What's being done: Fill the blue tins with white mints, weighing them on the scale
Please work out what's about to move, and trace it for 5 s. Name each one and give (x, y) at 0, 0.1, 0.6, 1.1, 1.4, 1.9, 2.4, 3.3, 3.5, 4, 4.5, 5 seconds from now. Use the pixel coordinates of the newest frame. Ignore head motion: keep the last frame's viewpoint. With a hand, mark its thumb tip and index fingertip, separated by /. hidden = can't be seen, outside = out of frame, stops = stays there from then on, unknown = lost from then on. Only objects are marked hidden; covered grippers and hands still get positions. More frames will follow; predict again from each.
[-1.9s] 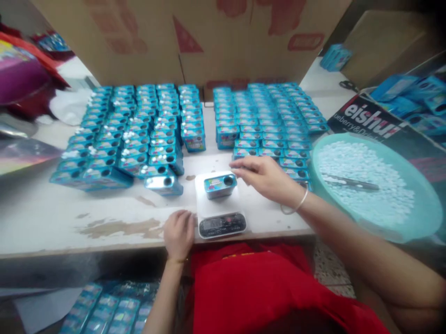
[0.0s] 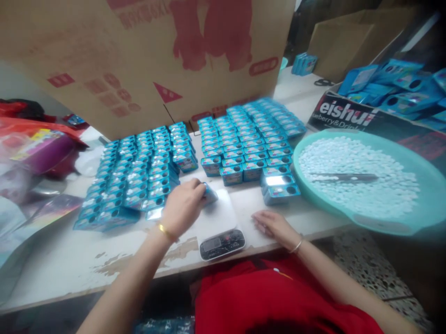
blue tin: (208, 195) (215, 203) (209, 207) (209, 207) (209, 207) (209, 205) (206, 204) (210, 206) stops
handful of white mints: hidden hidden hidden hidden hidden hidden hidden hidden hidden (298, 176) (211, 193) (251, 216)
left hand: (205, 196)/(200, 197) (213, 205)/(210, 203) (180, 224)/(177, 221) (182, 236)/(181, 231) (186, 229)/(184, 219) (209, 216)/(207, 202) (204, 218)/(199, 206) (177, 230)/(175, 221) (182, 241)/(181, 234) (188, 240)/(187, 234) stops
right hand: (255, 214)/(253, 220) (255, 215)/(254, 220) (258, 222)/(256, 220) (237, 211)/(241, 213) (208, 201)/(210, 201) (205, 195)/(203, 196) (203, 190)/(204, 199) (335, 198)/(339, 200) (334, 195)/(333, 195) (296, 173)/(297, 169) (210, 195)/(207, 197) (245, 207)/(243, 210)

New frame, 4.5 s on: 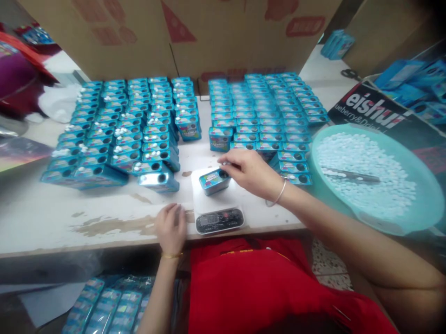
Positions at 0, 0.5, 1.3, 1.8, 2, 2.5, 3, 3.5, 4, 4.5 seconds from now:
blue tin: (215, 181) (215, 181) (215, 181) (261, 161) (264, 156) (263, 160) stops
blue tin: (189, 129) (189, 129) (189, 129) (189, 129) (189, 129) (190, 128) (220, 177) (213, 180) (213, 180) (220, 174)
handful of white mints: (224, 165) (262, 197) (235, 181) hidden hidden hidden hidden hidden hidden hidden
left hand: (183, 212)/(181, 206) (183, 212)/(182, 207) (189, 210)/(179, 196) (255, 168)/(259, 154) (254, 159)/(256, 144) (194, 126)/(192, 127) (226, 180)/(221, 177) (178, 199)/(175, 195) (201, 197)/(201, 182) (226, 185)/(226, 169)
right hand: (223, 167)/(218, 169) (257, 187)/(253, 190) (234, 180)/(235, 187) (268, 208)/(264, 217) (271, 209)/(266, 218) (263, 211)/(262, 219) (262, 223)/(258, 224) (259, 219)/(258, 222) (224, 174)/(219, 173) (233, 159)/(223, 156)

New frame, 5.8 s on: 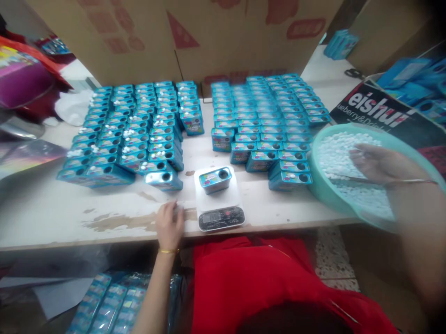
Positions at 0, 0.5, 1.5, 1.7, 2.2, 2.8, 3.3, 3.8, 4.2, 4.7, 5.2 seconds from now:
blue tin: (215, 180) (215, 180) (215, 180) (215, 180) (215, 180) (215, 180) (215, 180) (215, 180) (217, 178) (218, 146) (218, 143)
pinch of white mints: hidden hidden hidden (335, 171) (251, 156) (242, 170) hidden hidden hidden hidden hidden
left hand: (182, 210)/(179, 201) (181, 210)/(178, 203) (180, 210)/(179, 204) (180, 210)/(179, 203) (180, 210)/(179, 204) (180, 211)/(179, 204) (181, 210)/(179, 203) (224, 193)/(215, 161) (222, 190)/(217, 164) (219, 150)/(219, 140) (195, 121)/(195, 121)
right hand: (352, 150)/(355, 151) (225, 173)/(221, 173) unknown

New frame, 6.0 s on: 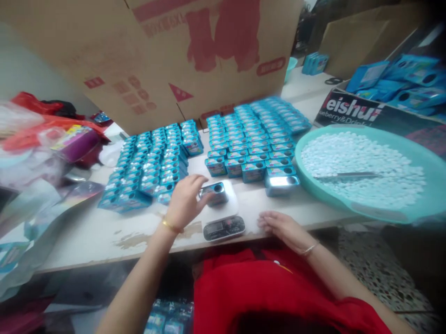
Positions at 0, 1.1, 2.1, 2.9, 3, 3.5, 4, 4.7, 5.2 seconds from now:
handful of white mints: hidden hidden hidden (249, 150) (226, 165) (214, 183) (241, 184) (214, 184) (261, 214)
left hand: (213, 194)/(209, 185) (191, 223)/(191, 223) unknown
right hand: (262, 217)/(261, 218) (210, 188)/(207, 186) (329, 154)/(323, 151) (238, 160)/(240, 159) (222, 171)/(221, 171) (215, 184)/(211, 186) (237, 182)/(239, 181) (213, 185)/(212, 185) (254, 204)/(253, 205)

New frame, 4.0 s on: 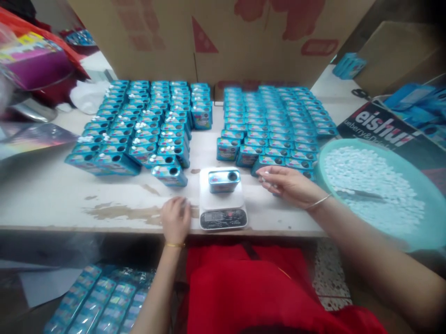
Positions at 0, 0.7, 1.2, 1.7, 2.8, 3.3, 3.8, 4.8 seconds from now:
blue tin: (202, 117) (202, 117) (202, 117) (202, 117) (205, 112) (208, 133) (226, 179) (222, 181)
handful of white mints: (263, 177) (233, 170) (271, 213) (272, 221) (272, 221) (273, 220) (273, 222) hidden
left hand: (188, 204)/(187, 200) (189, 204)/(187, 200) (189, 204)/(188, 200) (195, 197)/(192, 187) (207, 114)/(205, 108) (213, 133)/(204, 134) (231, 178)/(226, 167) (184, 203)/(183, 200)
right hand: (261, 174)/(259, 173) (232, 170)/(230, 171) (266, 201)/(262, 201) (269, 209)/(263, 211) (268, 203)/(260, 213) (270, 204)/(263, 212) (268, 208)/(264, 213) (233, 177)/(230, 177)

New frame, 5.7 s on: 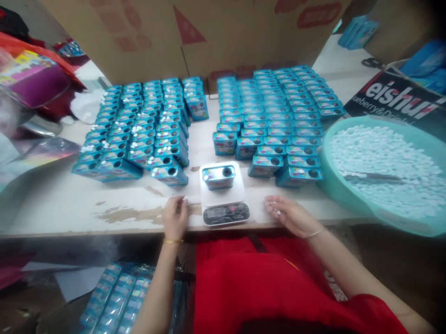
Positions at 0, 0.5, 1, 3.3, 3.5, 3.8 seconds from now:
blue tin: (219, 176) (217, 176) (205, 118) stops
blue tin: (197, 109) (197, 109) (197, 109) (193, 98) (189, 91) (217, 156)
left hand: (186, 202)/(185, 199) (210, 181)/(208, 174) (242, 192)/(240, 192) (198, 103)/(198, 102) (190, 90)/(188, 91) (215, 154)/(216, 143)
right hand: (268, 202)/(267, 200) (271, 199)/(269, 206) (266, 198)/(257, 206) unknown

